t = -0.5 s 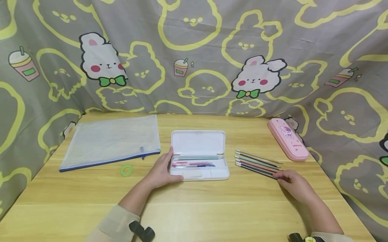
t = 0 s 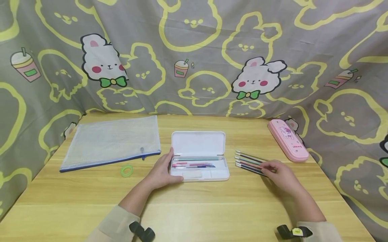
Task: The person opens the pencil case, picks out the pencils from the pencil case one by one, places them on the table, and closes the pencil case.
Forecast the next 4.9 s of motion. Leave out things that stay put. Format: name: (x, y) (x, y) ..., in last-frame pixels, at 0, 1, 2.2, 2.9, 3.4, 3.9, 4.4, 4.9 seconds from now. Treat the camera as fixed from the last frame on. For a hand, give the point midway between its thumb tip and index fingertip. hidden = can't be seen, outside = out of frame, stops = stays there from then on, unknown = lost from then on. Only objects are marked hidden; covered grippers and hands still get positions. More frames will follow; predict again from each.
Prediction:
teal pencil: (198, 159) (198, 159) (198, 159) (206, 159) (239, 166) (259, 174) (260, 176) (260, 178)
right hand: (262, 170) (214, 162) (214, 162) (225, 163) (259, 171) (280, 183) (281, 186) (280, 187)

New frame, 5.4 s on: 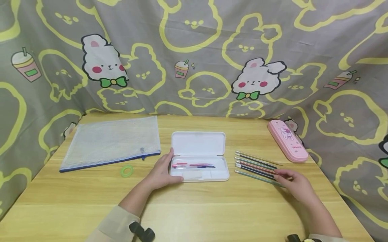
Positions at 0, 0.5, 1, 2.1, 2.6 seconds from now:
right hand: (275, 175) (240, 148) (224, 133) (229, 154) (229, 167)

